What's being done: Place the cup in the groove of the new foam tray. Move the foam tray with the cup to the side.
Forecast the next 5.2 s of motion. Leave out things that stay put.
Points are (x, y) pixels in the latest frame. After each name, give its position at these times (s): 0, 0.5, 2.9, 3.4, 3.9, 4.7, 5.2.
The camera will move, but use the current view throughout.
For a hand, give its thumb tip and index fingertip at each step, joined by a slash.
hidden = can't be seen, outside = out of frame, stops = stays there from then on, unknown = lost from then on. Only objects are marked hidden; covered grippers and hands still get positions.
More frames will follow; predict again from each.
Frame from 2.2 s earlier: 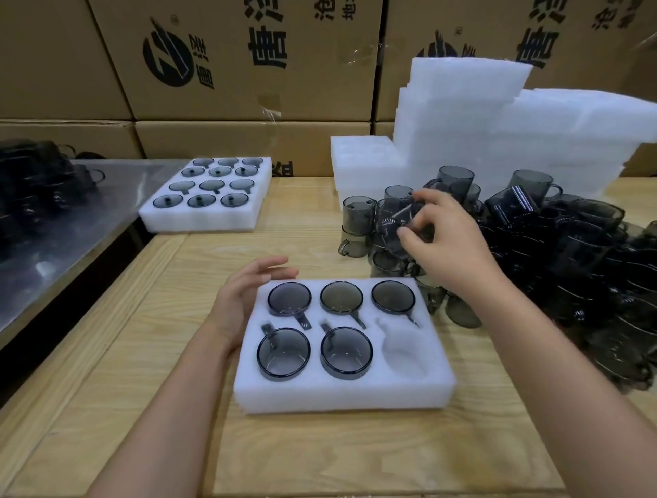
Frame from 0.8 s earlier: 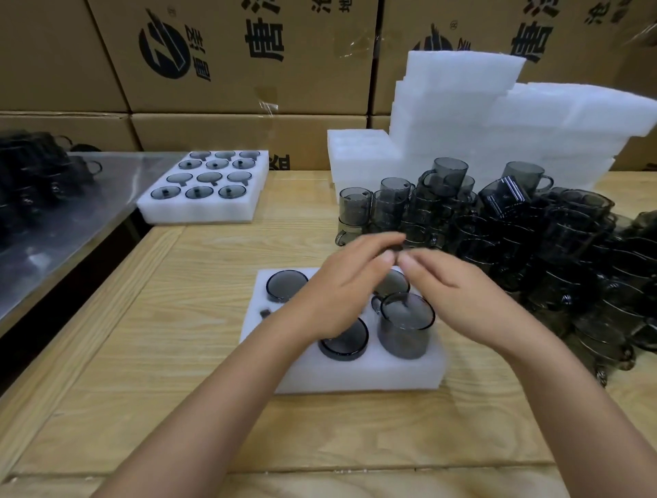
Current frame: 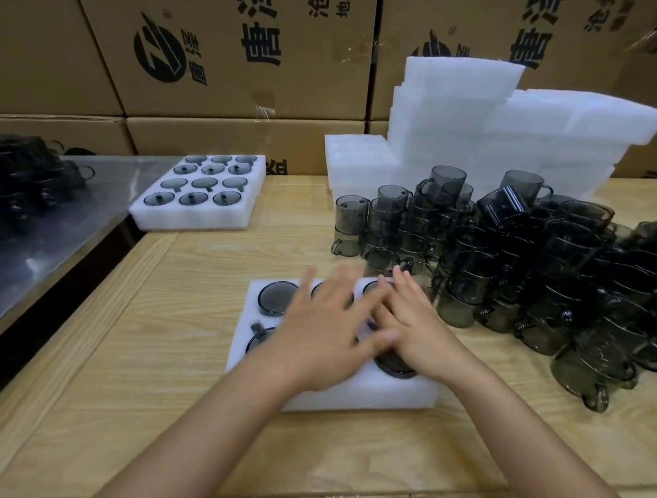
white foam tray: (334, 344) (332, 346) hidden (207, 154) stops
smoky glass cup: (396, 359) (238, 144) stops
white foam tray: (360, 155) (360, 155) (360, 155) hidden hidden (235, 328) (345, 363)
left hand: (397, 332)/(388, 278) (256, 285)/(260, 288) unknown
right hand: (365, 297)/(372, 264) (403, 309)/(401, 285) unknown

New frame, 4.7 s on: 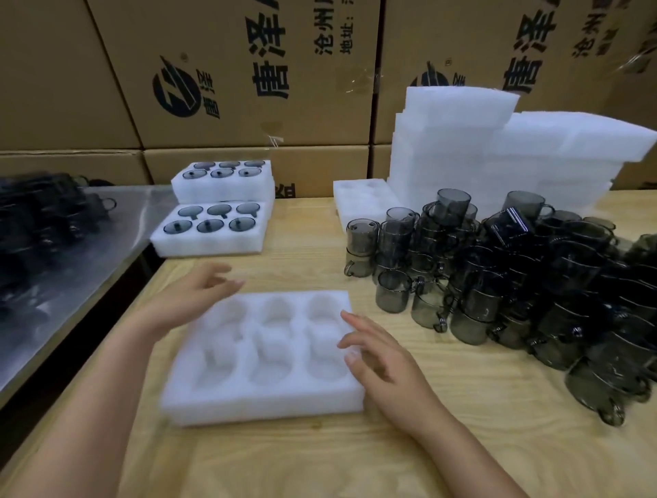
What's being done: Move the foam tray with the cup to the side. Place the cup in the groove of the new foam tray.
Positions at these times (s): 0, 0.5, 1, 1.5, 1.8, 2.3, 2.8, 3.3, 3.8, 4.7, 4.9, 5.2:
white foam tray: (267, 354) (369, 385) (394, 388) stops
smoky glass cup: (507, 229) (507, 229) (507, 229) (504, 231) (501, 224) (344, 301) (332, 299) (341, 336) (339, 345) (334, 333) stops
left hand: (244, 277)/(242, 272) (298, 328)/(305, 315) (317, 319)/(324, 315) (318, 316)/(329, 305) (320, 316)/(329, 305) (314, 287)/(323, 286) (319, 305)/(323, 267) (327, 333)/(350, 309) (321, 288)/(348, 306) (323, 303)/(335, 297) (321, 298)/(333, 294) (322, 297)/(333, 294)
right hand: (344, 355)/(335, 353) (439, 332)/(436, 360) (480, 297)/(467, 306) (490, 230)/(506, 215) (497, 218)/(510, 214) (356, 321)/(363, 303) (325, 272)/(333, 261) (339, 340)/(318, 309) (337, 364)/(312, 310) (409, 203)/(413, 191) (448, 198)/(451, 194) (451, 205)/(447, 214)

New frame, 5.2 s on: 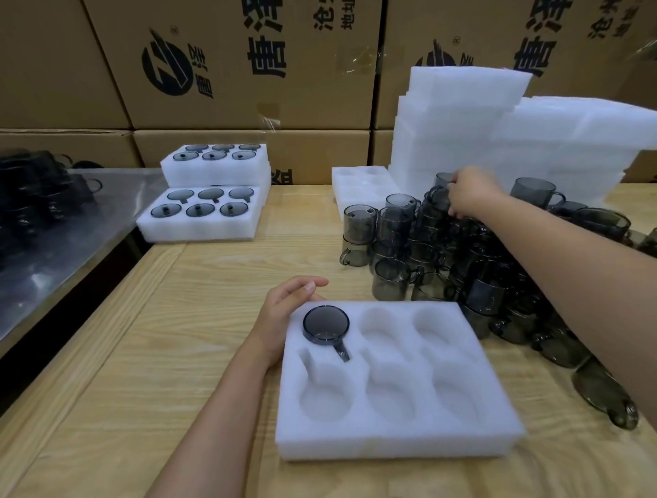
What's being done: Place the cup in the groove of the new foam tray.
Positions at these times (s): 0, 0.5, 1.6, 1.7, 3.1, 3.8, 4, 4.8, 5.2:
smoky glass cup: (448, 192) (390, 289) (371, 329) (372, 328) (390, 325) stops
smoky glass cup: (533, 193) (533, 193) (533, 193) (533, 193) (523, 157) (444, 312) (440, 315) (428, 321) (440, 324)
right hand: (455, 190)/(451, 200) (386, 276)/(412, 293) (351, 312)/(337, 281) (350, 315)/(337, 284) (521, 144)/(532, 150) (416, 294)/(417, 277) (409, 296)/(417, 283) (425, 325)/(410, 291) (461, 280)/(476, 244)

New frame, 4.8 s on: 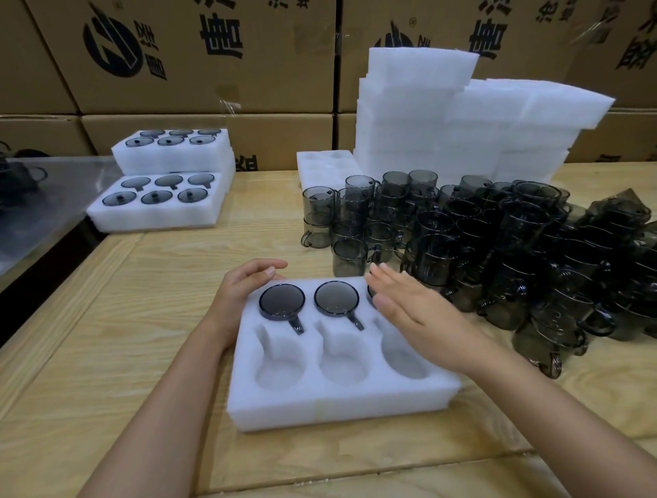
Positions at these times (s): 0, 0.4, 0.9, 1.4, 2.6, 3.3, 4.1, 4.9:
smoky glass cup: (519, 224) (519, 224) (521, 228) (344, 278) (271, 355) (274, 364) stops
left hand: (274, 271)/(286, 265) (274, 271)/(286, 265) (273, 271)/(286, 265) (272, 272)/(285, 266) (283, 274)/(287, 263) (278, 257)/(286, 241) (275, 257)/(286, 252) (241, 265)/(274, 265)
right hand: (372, 296)/(363, 266) (402, 251)/(419, 217) (510, 232)/(527, 222) (349, 302)/(352, 295) (271, 370)/(228, 316) (277, 299)/(276, 258) (278, 311)/(286, 253) (229, 326)/(236, 278)

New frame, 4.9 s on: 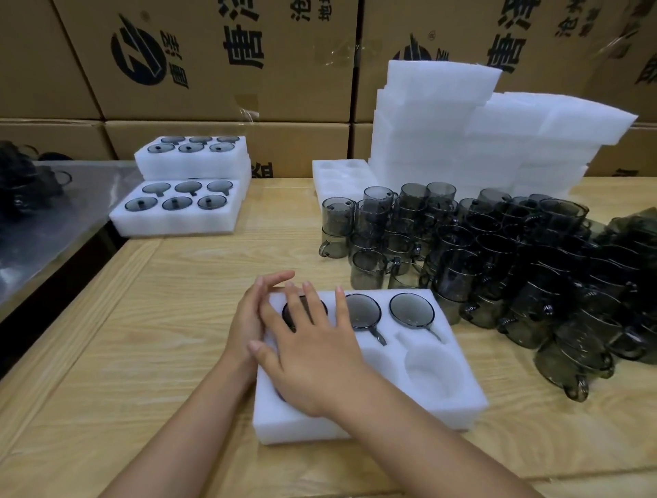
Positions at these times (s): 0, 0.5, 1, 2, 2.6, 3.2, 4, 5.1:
smoky glass cup: (558, 219) (558, 219) (552, 220) (376, 353) (359, 368) (365, 372) (374, 379) (374, 379)
smoky glass cup: (458, 274) (458, 274) (458, 274) (458, 274) (458, 274) (458, 274) (458, 273) (443, 360)
left hand: (264, 275)/(296, 275) (272, 277)/(293, 274) (282, 282)/(298, 276) (295, 292)/(299, 278) (289, 289)/(300, 280) (297, 299)/(301, 281) (289, 306)/(300, 282) (284, 309)/(300, 283)
right hand: (253, 337)/(260, 288) (582, 185)/(613, 162) (544, 223)/(560, 220) (358, 319)/(354, 321) (315, 348)/(346, 348) (330, 353)/(320, 304) (459, 279)/(469, 280) (430, 381)/(425, 319)

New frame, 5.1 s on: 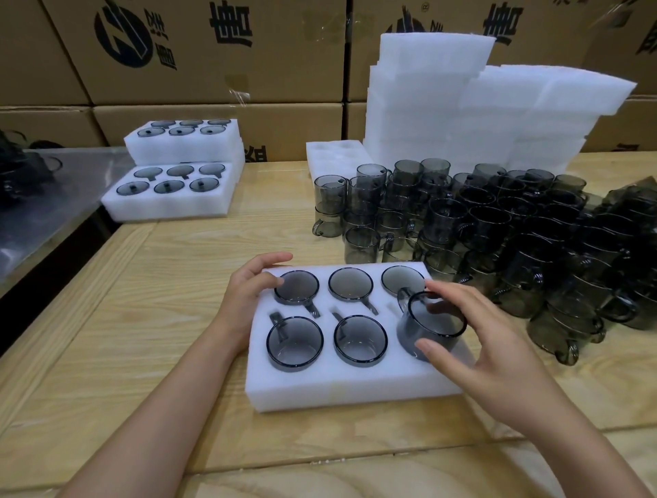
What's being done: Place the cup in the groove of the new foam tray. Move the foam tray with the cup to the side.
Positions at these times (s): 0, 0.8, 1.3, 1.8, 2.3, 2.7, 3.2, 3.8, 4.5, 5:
white foam tray: (358, 335) (358, 335) (358, 335) (342, 340) (237, 324) (222, 279) (212, 231) (173, 190) (153, 152) (159, 143)
smoky glass cup: (431, 324) (425, 330) (428, 345) (191, 144) stops
left hand: (276, 285)/(292, 259) (286, 283)/(296, 259) (457, 398)/(428, 289) (408, 376)/(402, 299) (296, 355)/(316, 288) (220, 263)/(165, 206) (101, 214)/(143, 220) (166, 200)/(154, 210) (153, 144)/(141, 166) (298, 173)/(308, 157)
right hand: (419, 344)/(415, 286) (412, 347)/(401, 296) (414, 299)/(407, 259) (406, 308)/(417, 268) (335, 279)/(332, 262) (285, 267)/(288, 273) (290, 257)/(296, 235) (273, 269)/(268, 260) (267, 277)/(258, 278) (267, 279)/(258, 277)

